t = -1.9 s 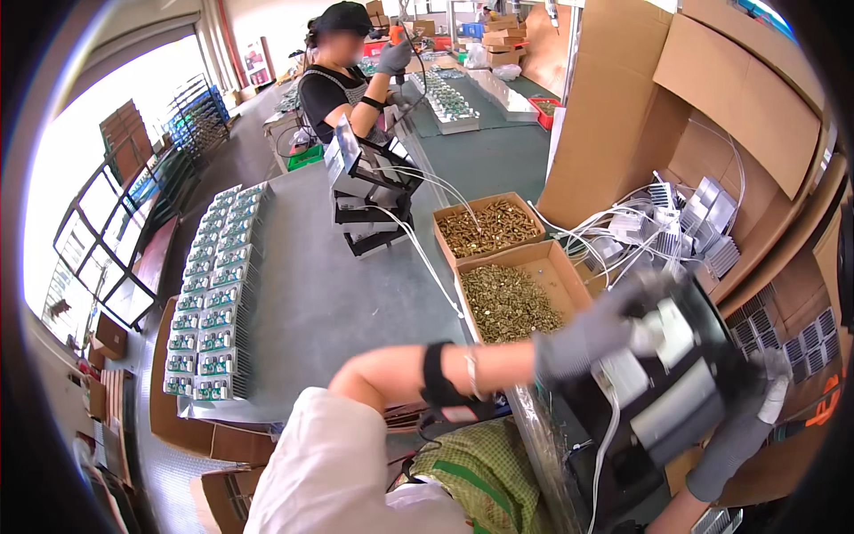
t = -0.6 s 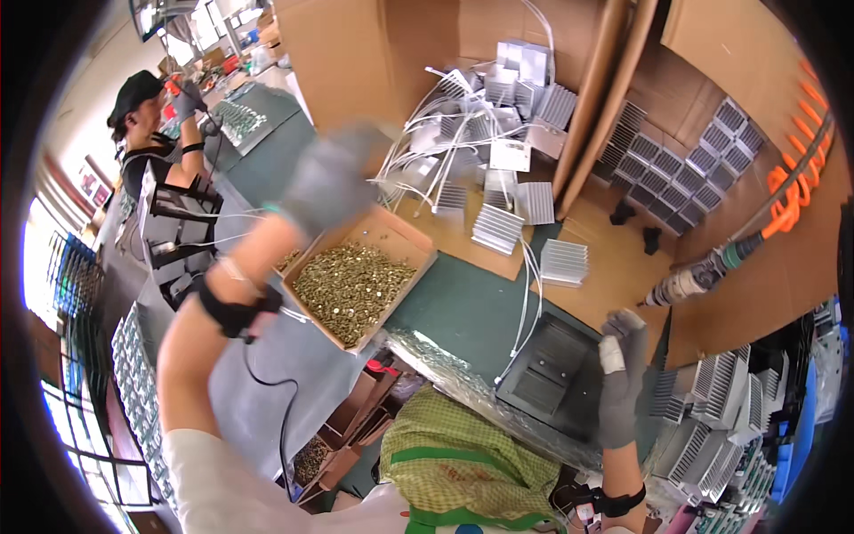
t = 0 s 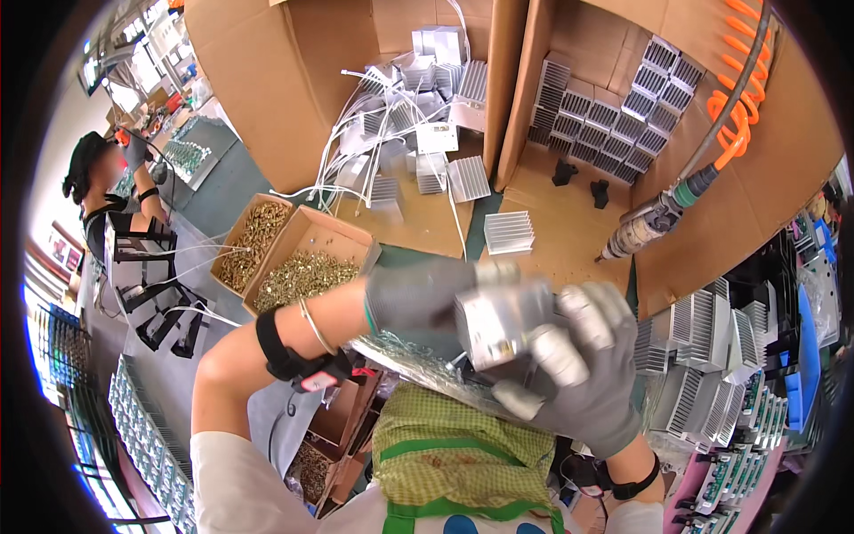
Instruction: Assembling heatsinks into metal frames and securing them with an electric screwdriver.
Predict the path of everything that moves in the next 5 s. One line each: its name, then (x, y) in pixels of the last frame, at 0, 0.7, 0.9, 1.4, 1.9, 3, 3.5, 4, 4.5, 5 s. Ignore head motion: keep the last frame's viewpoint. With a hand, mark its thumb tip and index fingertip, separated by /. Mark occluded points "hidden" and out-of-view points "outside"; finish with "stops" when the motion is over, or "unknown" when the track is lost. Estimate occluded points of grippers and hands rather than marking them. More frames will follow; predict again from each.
small aluminum heatsink with white wires: (504, 324) (523, 370) (513, 366) (494, 358) (484, 363) (490, 360) (510, 362) stops
small square aluminum heatsink: (555, 75) (555, 75) (555, 75) (555, 75) hidden (573, 91) (525, 273) (539, 305) (522, 320) (494, 316)
left hand: (506, 274)/(533, 285) (504, 308)/(527, 296) (492, 317)/(517, 297) (582, 209)/(582, 167) (563, 78)/(557, 58) (577, 70)/(576, 59) (500, 230)/(543, 252) (488, 277)/(493, 255) (499, 305)/(503, 284) (496, 302)/(496, 279)
right hand: (513, 373)/(535, 327) (516, 388)/(528, 341) (505, 380)/(518, 334) (480, 381)/(499, 332) (468, 384)/(491, 344) (471, 381)/(491, 330) (561, 298)/(603, 237) (540, 328)/(547, 278) (532, 318)/(528, 289) (505, 294)/(507, 288)

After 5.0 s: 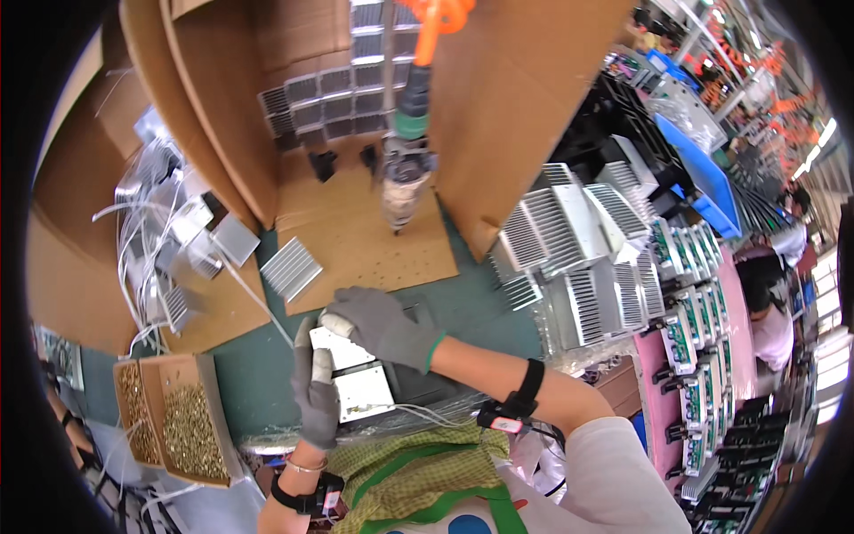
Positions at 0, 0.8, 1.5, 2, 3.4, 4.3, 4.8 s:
long aluminum heatsink: (615, 218) (624, 214) (647, 215) (655, 188) (410, 327) (409, 358) (407, 353)
left hand: (320, 349)/(313, 321) (364, 338)/(348, 298) (371, 332)/(363, 296) (371, 339)/(362, 302) (366, 324)/(360, 304) (372, 336)/(368, 300) (369, 339)/(362, 301)
right hand: (332, 326)/(333, 316) (624, 229)/(650, 206) (674, 219)/(682, 210) (706, 207)/(685, 193) (404, 334)/(425, 274) (400, 334)/(408, 294) (645, 154)/(652, 149)

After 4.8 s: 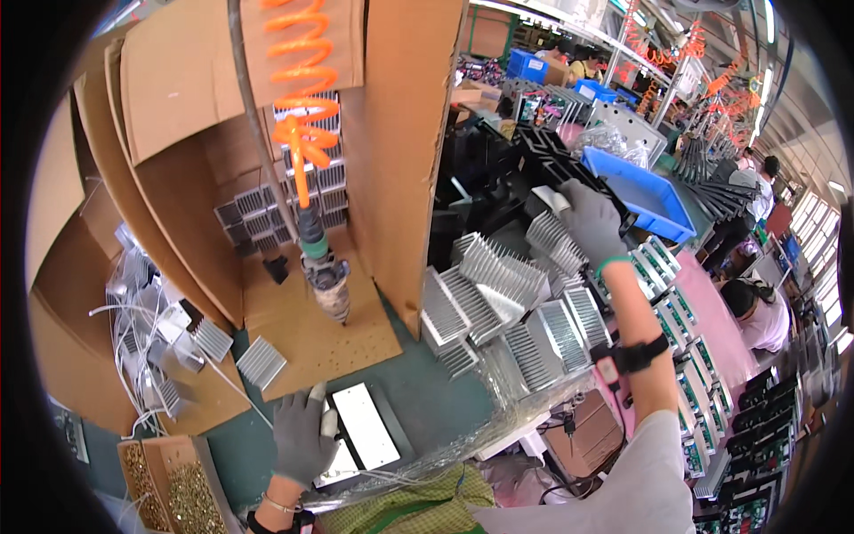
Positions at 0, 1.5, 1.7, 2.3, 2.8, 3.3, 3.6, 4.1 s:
black metal frame: (560, 167) (379, 428) (299, 428) (234, 439) (234, 443) (177, 440) (299, 434) (337, 443)
left hand: (331, 416)/(321, 385) (345, 448)/(350, 416) (277, 451)/(307, 436) (238, 473)/(264, 465) (239, 473)/(259, 451) (192, 461)/(227, 449) (260, 452)/(276, 425) (330, 465)/(275, 421)
right hand: (557, 200)/(566, 192) (415, 488)/(411, 480) (391, 496)/(372, 478) (434, 485)/(417, 478) (392, 495)/(365, 486) (346, 468)/(348, 458) (372, 448)/(352, 423) (361, 451)/(353, 437)

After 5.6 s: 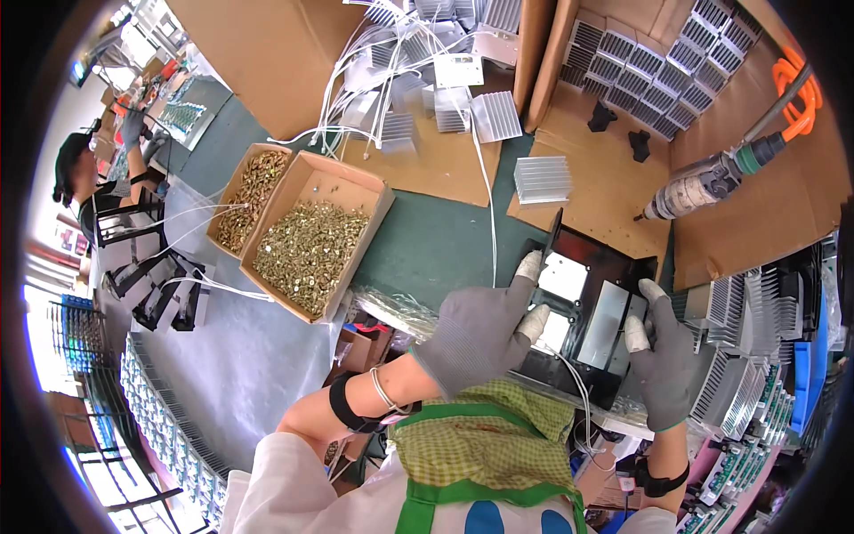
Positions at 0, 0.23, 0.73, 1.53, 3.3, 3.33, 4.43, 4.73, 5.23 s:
electric screwdriver with orange coiled cord: (701, 184) (701, 184) (704, 187) (756, 268) (752, 317) (742, 306) (736, 282) (695, 403) (637, 472)
handful of brass screws: hidden hidden (342, 235) (326, 232) hidden hidden hidden (468, 391) (536, 425)
left hand: (542, 311)/(529, 253) (550, 321)/(537, 262) (340, 250)/(344, 224) (314, 205)/(343, 204) (548, 328)/(561, 290) (545, 327)/(558, 291) (531, 314)/(539, 293) (472, 378)/(496, 382) (539, 404)/(547, 419)
right hand: (635, 322)/(647, 284) (642, 323)/(653, 284) (694, 214)/(707, 184) (759, 249)/(748, 215) (735, 363)/(760, 254) (725, 337)/(746, 241) (745, 288)/(739, 184) (695, 449)/(744, 343) (651, 499)/(694, 401)

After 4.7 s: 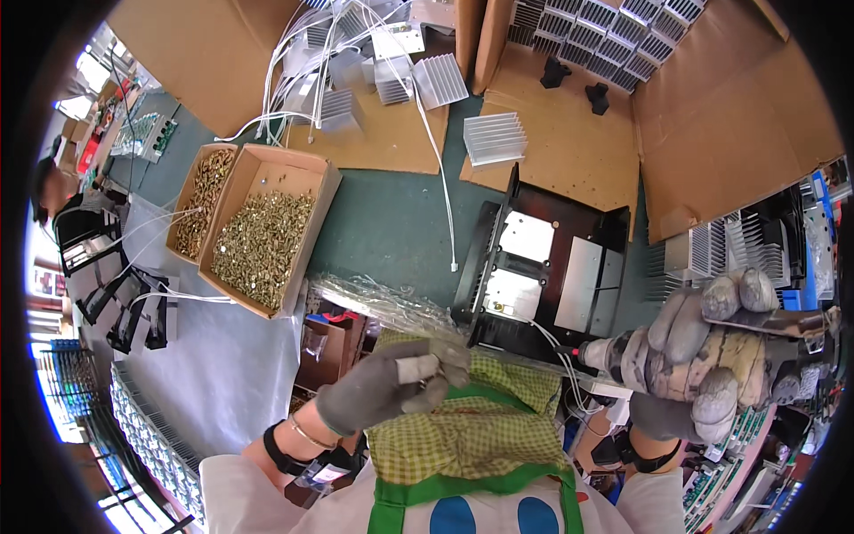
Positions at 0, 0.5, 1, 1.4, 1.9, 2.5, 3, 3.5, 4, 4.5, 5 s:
electric screwdriver with orange coiled cord: (701, 363) (654, 433) (660, 427) (655, 428) (658, 354) (673, 374) (671, 439) (668, 430) (663, 445) (681, 360) (694, 388)
handful of brass screws: (435, 370) (516, 398) (509, 401) (506, 395) (511, 400) (517, 405) (524, 403) (521, 400) hidden hidden hidden
left hand: (436, 355)/(464, 356) (515, 375)/(527, 389) (518, 372)/(524, 397) (522, 369)/(524, 404) (555, 360)/(562, 339) (530, 378)/(554, 368) (526, 388)/(536, 396) (521, 391)/(533, 389) (520, 393)/(535, 410) (525, 389)/(532, 396) (527, 395)/(535, 395)
right hand: (698, 412)/(738, 284) (653, 472)/(688, 356) (647, 485)/(709, 371) (629, 482)/(712, 381) (632, 384)/(671, 270) (623, 416)/(652, 263) (711, 412)/(675, 392) (714, 402)/(684, 382) (693, 459)/(719, 370) (660, 384)/(709, 284) (676, 413)/(742, 289)

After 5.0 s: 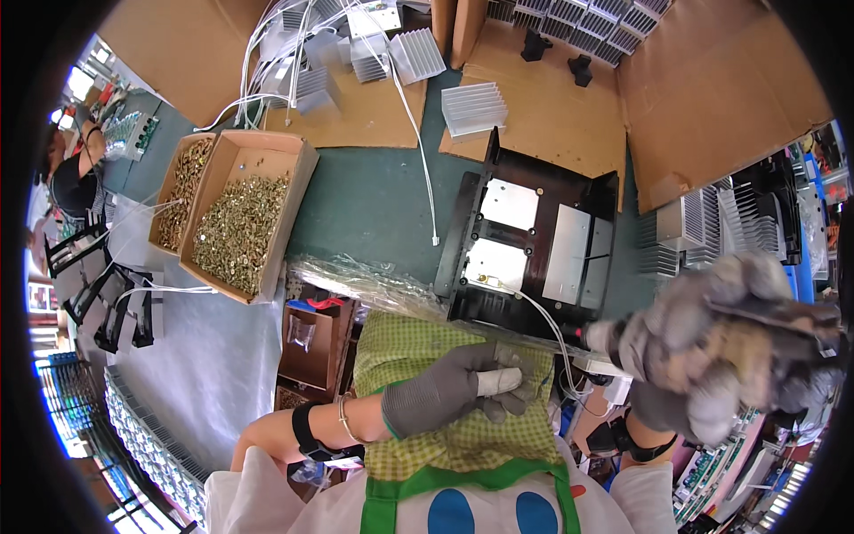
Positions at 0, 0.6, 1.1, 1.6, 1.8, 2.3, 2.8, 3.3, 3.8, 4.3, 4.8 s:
electric screwdriver with orange coiled cord: (701, 354) (674, 413) (666, 413) (707, 370) (721, 222) (675, 138) (691, 370) (659, 390) (593, 247) (564, 258) (632, 412)
handful of brass screws: hidden (507, 390) (508, 388) (509, 384) (505, 388) (504, 380) (504, 370) (494, 375) (487, 371) (480, 367) (472, 363)
left hand: (518, 374)/(527, 375) (518, 358)/(539, 374) (521, 353)/(533, 382) (521, 353)/(546, 374) (508, 370)/(529, 377) (504, 365)/(515, 371) (504, 348)/(519, 353) (493, 347)/(508, 372) (472, 359)/(496, 356) (474, 351)/(486, 356) (470, 332)/(478, 366)
right hand: (683, 383)/(743, 243) (711, 454)/(740, 324) (719, 445)/(728, 330) (760, 367)/(744, 267) (761, 229)/(727, 143) (620, 127)/(645, 91) (707, 419)/(733, 297) (658, 434)/(681, 325) (494, 290)/(550, 133) (456, 289)/(502, 158) (632, 482)/(677, 324)

